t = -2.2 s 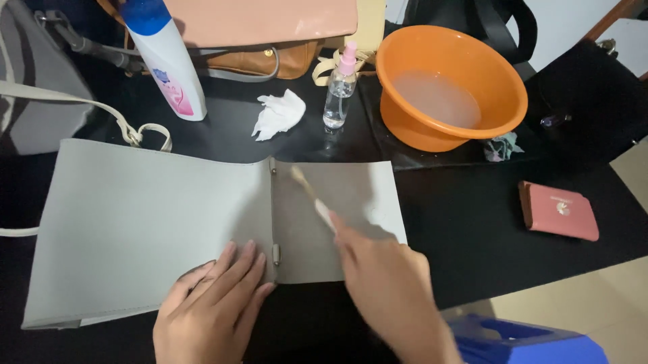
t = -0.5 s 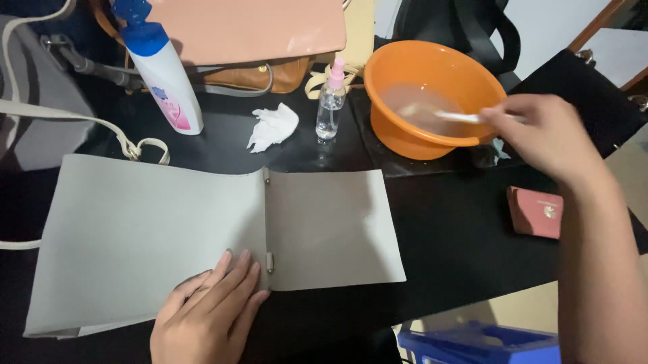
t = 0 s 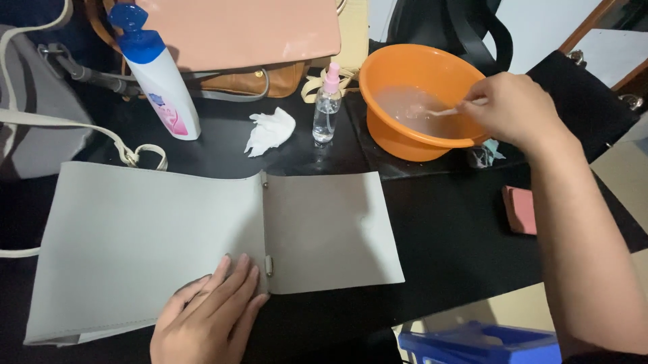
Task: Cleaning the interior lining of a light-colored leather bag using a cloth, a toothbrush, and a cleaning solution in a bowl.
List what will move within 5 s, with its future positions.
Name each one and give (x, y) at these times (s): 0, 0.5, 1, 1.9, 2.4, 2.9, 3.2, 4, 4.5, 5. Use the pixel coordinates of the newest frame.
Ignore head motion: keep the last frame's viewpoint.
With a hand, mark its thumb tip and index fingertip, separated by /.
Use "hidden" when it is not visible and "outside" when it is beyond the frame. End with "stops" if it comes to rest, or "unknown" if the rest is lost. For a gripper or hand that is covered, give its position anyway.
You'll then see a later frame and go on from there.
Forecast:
white and yellow toothbrush: (458, 109) (448, 115) (501, 79) (341, 289) (358, 311) (423, 303) (444, 283) (490, 111) (410, 230) (414, 242)
right hand: (462, 103)/(466, 112) (457, 106)/(468, 119) (533, 68)/(537, 74) (411, 286)/(403, 264) (424, 309)/(413, 284) (438, 308)/(434, 289) (506, 268)/(502, 243) (518, 120)/(525, 97) (442, 248)/(442, 242) (431, 272)/(416, 237)

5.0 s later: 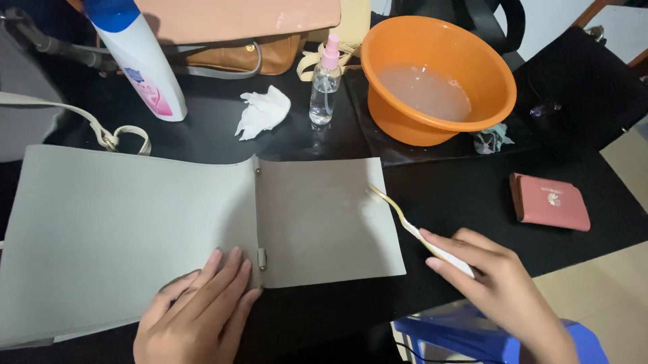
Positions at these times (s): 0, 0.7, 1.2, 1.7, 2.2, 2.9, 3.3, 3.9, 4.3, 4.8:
white and yellow toothbrush: (418, 234) (392, 251) (397, 247) (433, 265) (404, 274) (402, 280) (432, 262) (427, 254) (418, 247) (385, 202)
light grey leather bag with flap: (188, 235) (187, 233) (190, 233) (187, 237) (190, 242) (196, 240) (192, 234) (200, 214) (187, 220) (183, 228)
left hand: (251, 282)/(250, 267) (251, 286)/(249, 263) (252, 283)/(250, 264) (249, 283)/(250, 267) (247, 293)/(246, 276) (248, 282)/(235, 261) (247, 280)/(234, 259) (245, 270)/(246, 251) (258, 277)/(246, 226) (274, 297)/(268, 236)
right hand: (436, 265)/(421, 228) (414, 278)/(400, 243) (421, 275)/(405, 247) (454, 306)/(449, 265) (428, 309)/(412, 284) (425, 307)/(407, 280) (454, 286)/(434, 261) (453, 282)/(436, 257) (437, 273)/(422, 248) (401, 225)/(392, 204)

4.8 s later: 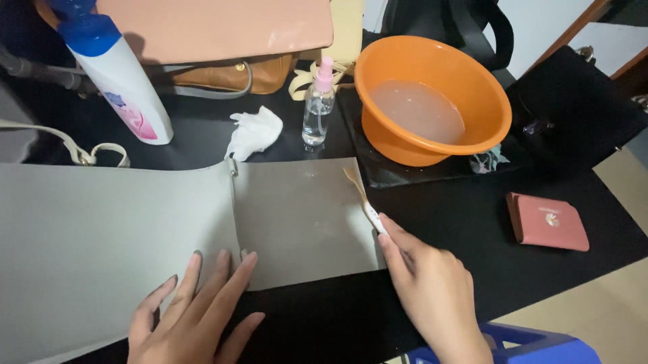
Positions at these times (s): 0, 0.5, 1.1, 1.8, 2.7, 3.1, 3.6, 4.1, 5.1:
white and yellow toothbrush: (375, 218) (384, 219) (363, 207) (353, 227) (368, 246) (378, 251) (391, 291) (391, 310) (396, 276)
left hand: (262, 318)/(256, 254) (260, 316)/(255, 260) (258, 317)/(254, 261) (255, 317)/(253, 261) (253, 319)/(253, 264) (252, 314)/(252, 266) stops
right hand: (391, 241)/(382, 220) (378, 235)/(376, 219) (374, 232)/(366, 214) (370, 249)/(357, 229) (384, 275)/(371, 247) (396, 289)/(386, 264) (416, 317)/(395, 291) (427, 331)/(406, 303) (420, 312)/(402, 290)

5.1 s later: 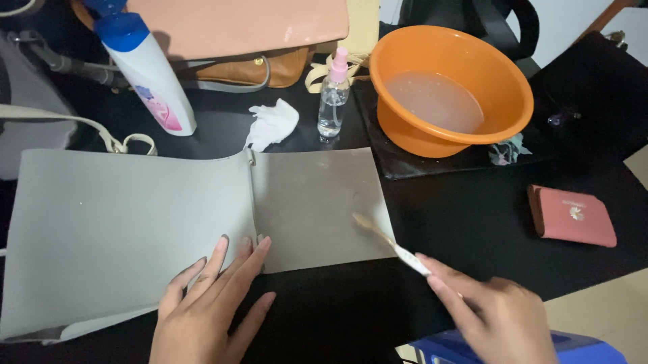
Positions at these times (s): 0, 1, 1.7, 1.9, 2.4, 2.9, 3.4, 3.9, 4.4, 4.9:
white and yellow toothbrush: (409, 258) (393, 265) (333, 276) (378, 248) (343, 257) (374, 207) (304, 219) (315, 210) (353, 197) (285, 249)
left hand: (265, 294)/(267, 246) (266, 295)/(266, 245) (262, 292)/(253, 250) stops
right hand: (433, 294)/(414, 271) (421, 297)/(402, 266) (376, 297)/(357, 262) (405, 286)/(385, 261) (371, 279)/(362, 237) (380, 235)/(380, 228) (334, 252)/(319, 216) (330, 228)/(322, 226) (352, 215)/(344, 216) (312, 281)/(299, 243)

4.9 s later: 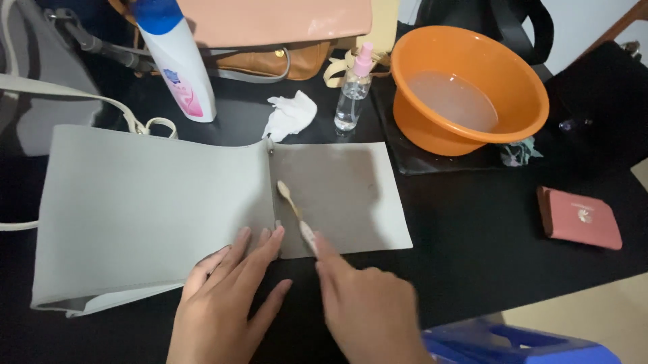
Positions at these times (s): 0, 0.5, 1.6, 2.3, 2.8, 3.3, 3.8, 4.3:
white and yellow toothbrush: (308, 235) (391, 217) (504, 105) (506, 102) (493, 112) (487, 114) (530, 88) (363, 193)
right hand: (334, 265)/(322, 230) (395, 255)/(391, 229) (531, 104)/(526, 110) (529, 101)/(523, 110) (513, 112)/(507, 121) (506, 111)/(508, 123) (555, 96)/(546, 95) (392, 201)/(370, 188)

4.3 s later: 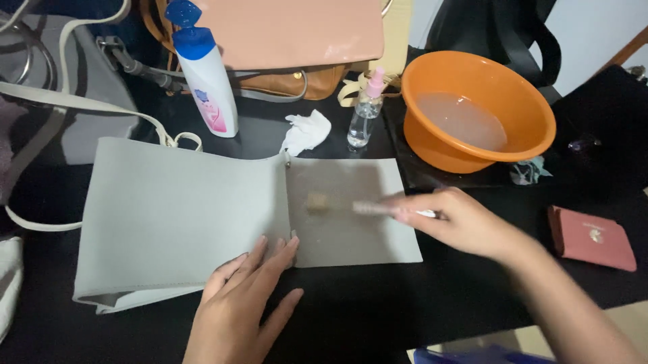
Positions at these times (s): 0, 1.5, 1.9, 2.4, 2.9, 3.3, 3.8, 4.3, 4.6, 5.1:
white and yellow toothbrush: (373, 207) (502, 110) (507, 121) (494, 149) (418, 231) (397, 252) (403, 266) (383, 281) (410, 282) (414, 289)
right hand: (400, 215)/(379, 202) (526, 118)/(524, 127) (527, 116)/(529, 126) (528, 150)/(523, 161) (441, 252)/(425, 237) (417, 282)/(408, 262) (421, 293)/(410, 270) (413, 309)/(402, 286) (440, 319)/(427, 286) (450, 321)/(439, 292)

